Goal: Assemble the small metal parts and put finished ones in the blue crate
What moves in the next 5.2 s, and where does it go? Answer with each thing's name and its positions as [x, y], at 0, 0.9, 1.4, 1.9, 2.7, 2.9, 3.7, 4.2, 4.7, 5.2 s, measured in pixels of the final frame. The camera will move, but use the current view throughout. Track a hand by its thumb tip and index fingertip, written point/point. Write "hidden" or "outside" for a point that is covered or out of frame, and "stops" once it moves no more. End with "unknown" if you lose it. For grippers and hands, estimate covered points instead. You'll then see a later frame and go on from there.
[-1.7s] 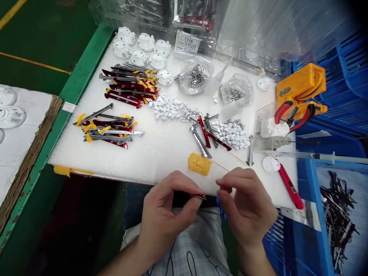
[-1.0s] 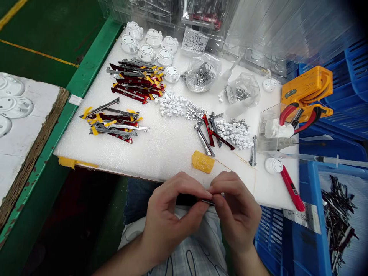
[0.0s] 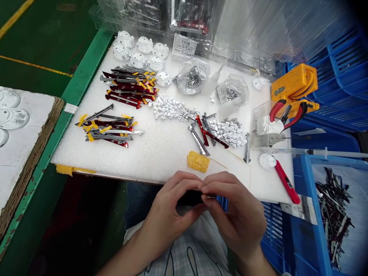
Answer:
dark red strip part: [217, 140] [217, 140] [217, 140] [218, 140] [193, 191] [195, 191] [201, 192] [207, 207] [192, 189] [187, 178]
chrome strip part: hidden hidden hidden hidden [218, 202] [212, 207] [217, 211] [214, 208] [194, 189] [189, 178]
left hand: [200, 197]/[205, 194] [181, 176]/[188, 178] [202, 142]/[210, 144] [207, 132]/[210, 139] [210, 199]/[209, 195] [219, 205]/[224, 209] [214, 198]/[218, 208] [218, 202]/[220, 211] [188, 183]/[199, 193] [184, 175]/[193, 182]

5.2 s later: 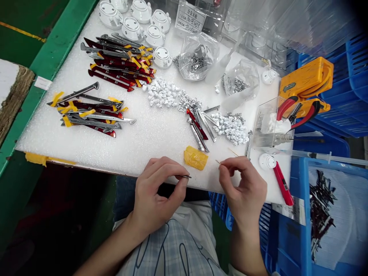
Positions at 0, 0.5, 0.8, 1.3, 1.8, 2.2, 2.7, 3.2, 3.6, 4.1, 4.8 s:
wooden toothpick: [220, 163] [199, 156] [197, 157] [205, 165] [197, 176] [196, 176] [197, 176] [203, 175] [196, 178] [193, 177] [205, 160]
left hand: [179, 173]/[189, 182] [181, 172]/[189, 181] [179, 171]/[186, 180] [180, 172]/[186, 181] [182, 173]/[188, 181] [181, 173]/[188, 182] [181, 172]/[188, 180] [180, 173]/[187, 182] [178, 174]/[182, 181] stops
right hand: [220, 162]/[216, 168] [205, 157]/[197, 159] [203, 157]/[196, 159] [211, 163]/[206, 167] [205, 170]/[199, 175] [205, 170]/[198, 176] [205, 170]/[200, 176] [209, 170]/[204, 174] [204, 171]/[198, 176] [202, 172]/[196, 177] [213, 160]/[208, 162]

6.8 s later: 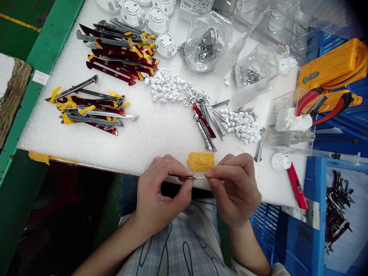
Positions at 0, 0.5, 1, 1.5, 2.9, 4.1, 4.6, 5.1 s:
wooden toothpick: [201, 177] [202, 178] [201, 178] [223, 172] [230, 165] stops
thin metal rod with black tip: hidden hidden hidden hidden [303, 180] [304, 169] hidden hidden
right hand: [209, 173]/[203, 176] [209, 173]/[205, 177] [209, 173]/[202, 177] [226, 169]/[222, 171] [357, 172]/[303, 176] [348, 166]/[311, 178] unknown

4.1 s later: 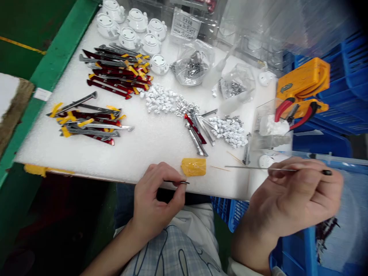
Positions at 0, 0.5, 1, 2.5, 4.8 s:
dark red strip part: [179, 182] [177, 181] [175, 183] [185, 232] hidden
chrome strip part: [182, 183] [179, 181] [178, 184] [187, 234] hidden
left hand: [175, 179]/[181, 188] [178, 177]/[183, 183] [174, 181]/[180, 189] [200, 233]/[191, 248] [180, 169]/[188, 175]

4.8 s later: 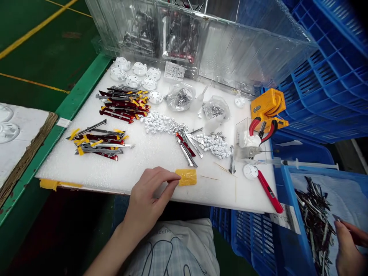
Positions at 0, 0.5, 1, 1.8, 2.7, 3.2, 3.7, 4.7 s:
chrome strip part: [188, 155] [191, 159] [190, 162] [187, 201] [195, 209] [204, 210] [199, 209] [198, 206]
dark red strip part: hidden hidden [302, 199] [197, 207] [193, 212] [206, 211] [202, 211] [200, 208]
left hand: [174, 178]/[180, 183] [184, 155]/[190, 159] [185, 158]/[190, 163] [197, 197]/[198, 199] [200, 206]/[197, 212] [184, 205]/[188, 216] [192, 205]/[196, 209] [193, 206]/[200, 206]

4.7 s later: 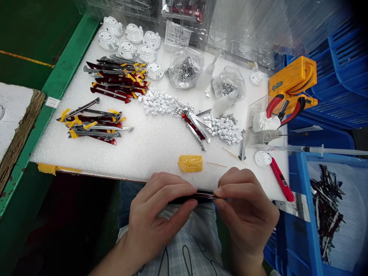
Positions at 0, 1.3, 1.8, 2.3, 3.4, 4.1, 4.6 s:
chrome strip part: [195, 136] [195, 136] [198, 141] [200, 150] [202, 201] [199, 205] [198, 209]
dark strip part: hidden hidden hidden [295, 212] [208, 202] [204, 207] [202, 211]
left hand: [199, 195]/[208, 195] [185, 154]/[193, 155] [193, 138]/[198, 143] [188, 145]/[195, 152] [209, 198]/[206, 201] [217, 210]/[211, 209] [208, 198]/[202, 214]

